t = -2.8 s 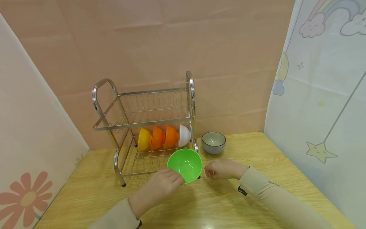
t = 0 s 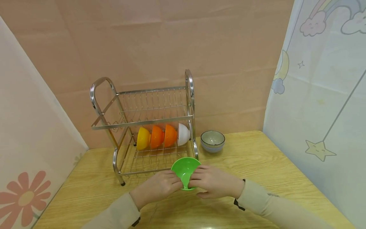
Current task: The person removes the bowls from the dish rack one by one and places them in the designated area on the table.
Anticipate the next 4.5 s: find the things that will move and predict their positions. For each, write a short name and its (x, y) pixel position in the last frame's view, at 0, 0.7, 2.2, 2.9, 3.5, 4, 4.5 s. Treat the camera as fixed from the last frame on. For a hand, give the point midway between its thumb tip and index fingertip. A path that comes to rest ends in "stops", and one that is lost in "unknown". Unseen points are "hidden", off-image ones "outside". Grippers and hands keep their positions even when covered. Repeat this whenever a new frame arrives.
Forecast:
green plastic bowl: (186, 173) (188, 175) (189, 175) (190, 174) (208, 150) (217, 155) (216, 163)
left hand: (184, 191) (185, 191) (173, 166) (166, 194) stops
right hand: (195, 195) (197, 189) (199, 190) (199, 189) (214, 166) (223, 168) (221, 174)

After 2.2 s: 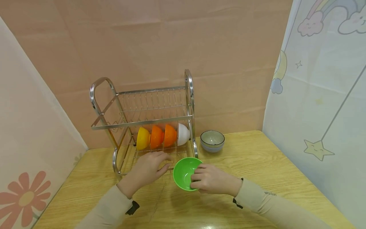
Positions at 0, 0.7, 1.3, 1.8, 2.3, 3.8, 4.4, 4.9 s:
green plastic bowl: (189, 174) (190, 174) (208, 149) (217, 155) (216, 162) (212, 161) stops
left hand: (173, 166) (166, 194) stops
right hand: (198, 189) (199, 188) (214, 165) (222, 167) (220, 174) (214, 175) (212, 172) (206, 170)

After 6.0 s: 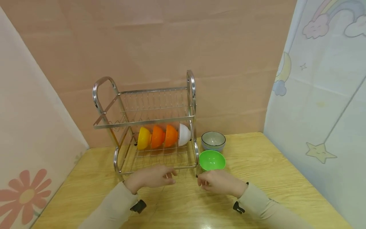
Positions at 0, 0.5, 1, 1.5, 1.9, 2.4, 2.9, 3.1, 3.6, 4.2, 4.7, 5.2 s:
white plastic bowl: (184, 135) (184, 135) (184, 135) (185, 135) (184, 135) (183, 134) (180, 133) (177, 135) (176, 139) (178, 147) (186, 170) (182, 174)
left hand: (179, 181) (182, 131) (185, 130) (186, 134) (186, 134) (184, 131) (180, 129) (177, 131) (177, 140) (178, 166) (178, 187) (173, 190)

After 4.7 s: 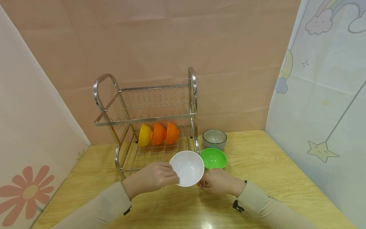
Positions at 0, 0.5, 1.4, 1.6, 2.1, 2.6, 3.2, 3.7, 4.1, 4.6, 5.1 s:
white plastic bowl: (186, 169) (183, 172) (184, 173) (185, 173) (186, 174) (188, 175) (187, 175) (187, 175) (188, 175) (191, 173) (217, 143)
left hand: (178, 185) (173, 188) (176, 188) (176, 189) (177, 190) (179, 190) (179, 185) (170, 174) (168, 198) stops
right hand: (204, 189) (204, 189) (191, 196) (188, 191) (191, 192) (195, 191) (196, 191) (197, 192) (197, 193) (202, 189) (221, 160)

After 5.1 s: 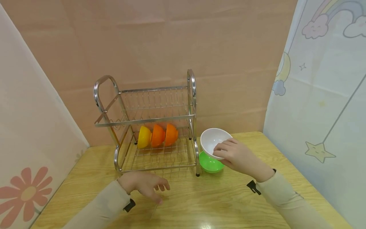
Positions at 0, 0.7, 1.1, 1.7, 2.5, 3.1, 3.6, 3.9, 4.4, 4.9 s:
white plastic bowl: (216, 144) (215, 154) (213, 157) stops
right hand: (220, 160) (218, 168) (217, 171) (215, 170) (212, 170) (216, 169) (219, 171) (219, 173) (213, 172) (214, 171)

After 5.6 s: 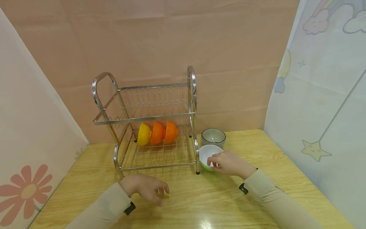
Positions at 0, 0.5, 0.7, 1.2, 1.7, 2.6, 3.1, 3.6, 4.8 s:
orange plastic bowl: (171, 132) (171, 132) (171, 132) (171, 132) (171, 132) (173, 133) (173, 132) (173, 130) (182, 152)
left hand: (167, 203) (168, 203) (168, 203) (169, 203) (173, 179) (171, 129) (172, 129) (172, 126) (179, 169)
right hand: (214, 170) (211, 168) (208, 175) (205, 187) (205, 192) stops

